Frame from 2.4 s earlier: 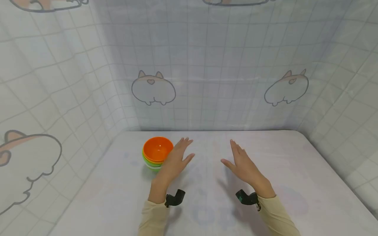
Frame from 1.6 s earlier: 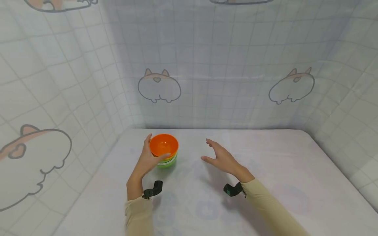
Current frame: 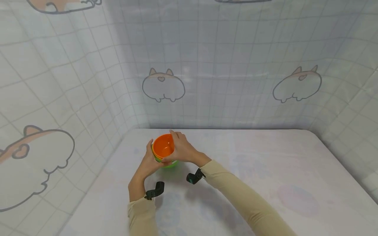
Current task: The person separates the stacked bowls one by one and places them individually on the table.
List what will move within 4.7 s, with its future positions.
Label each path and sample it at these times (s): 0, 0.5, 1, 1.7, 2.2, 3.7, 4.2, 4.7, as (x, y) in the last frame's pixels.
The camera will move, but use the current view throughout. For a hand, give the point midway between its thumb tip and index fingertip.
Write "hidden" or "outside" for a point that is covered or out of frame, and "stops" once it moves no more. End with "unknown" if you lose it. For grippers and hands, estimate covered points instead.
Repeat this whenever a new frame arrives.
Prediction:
orange plastic bowl: (166, 146) (177, 131) (207, 132) (218, 145) (218, 147) stops
right hand: (160, 144) (172, 131) (202, 134) (214, 145) (216, 148) (216, 147) (208, 138) (180, 144)

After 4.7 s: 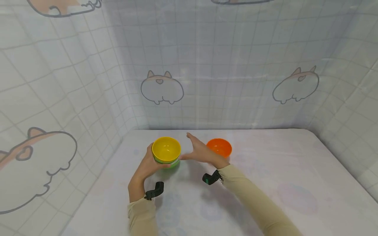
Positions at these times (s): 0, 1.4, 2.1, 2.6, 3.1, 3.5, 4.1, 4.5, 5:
yellow plastic bowl: (167, 149) (166, 147) (169, 143) (181, 147) (194, 156) (203, 164) (215, 172) (217, 171) (217, 171)
right hand: (177, 145) (162, 150) (165, 145) (180, 149) (193, 157) (202, 166) (212, 175) stops

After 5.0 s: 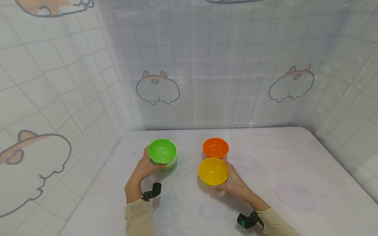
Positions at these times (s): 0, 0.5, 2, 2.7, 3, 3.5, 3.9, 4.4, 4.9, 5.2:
yellow plastic bowl: (213, 172) (209, 171) (205, 166) stops
right hand: (211, 174) (209, 175) (195, 157) (165, 150) (157, 155) (154, 155) (154, 154) (154, 152) stops

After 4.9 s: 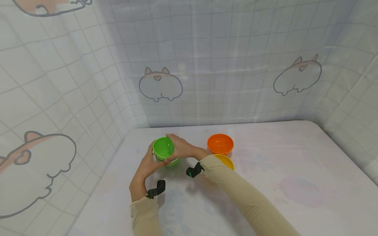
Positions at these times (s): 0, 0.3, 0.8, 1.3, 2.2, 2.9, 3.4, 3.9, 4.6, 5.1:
green plastic bowl: (165, 148) (165, 148) (164, 148) (164, 149) (168, 145) (194, 139) (214, 138) (232, 136) (246, 142) (247, 145)
right hand: (159, 148) (157, 149) (158, 148) (158, 150) (162, 148) (188, 140) (209, 139) (228, 137) (241, 142) (241, 146)

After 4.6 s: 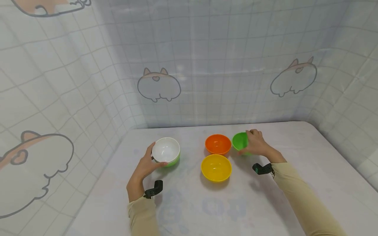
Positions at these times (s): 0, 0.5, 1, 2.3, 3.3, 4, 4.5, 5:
green plastic bowl: (243, 142) (243, 145) (244, 145) (244, 145) (245, 151) stops
right hand: (238, 142) (238, 146) (239, 147) (239, 146) (205, 139) (175, 151) (167, 153) (164, 153)

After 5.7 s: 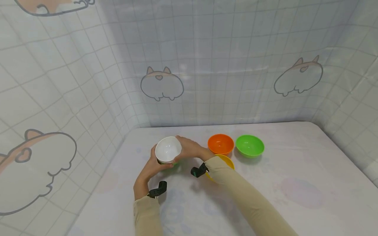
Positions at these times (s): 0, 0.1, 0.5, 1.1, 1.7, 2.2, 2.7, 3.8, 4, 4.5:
white plastic bowl: (168, 149) (168, 149) (170, 146) (183, 145) (209, 147) (236, 150) (248, 159) (253, 173) stops
right hand: (166, 152) (166, 152) (167, 148) (180, 148) (207, 150) (236, 153) (249, 162) (254, 176) stops

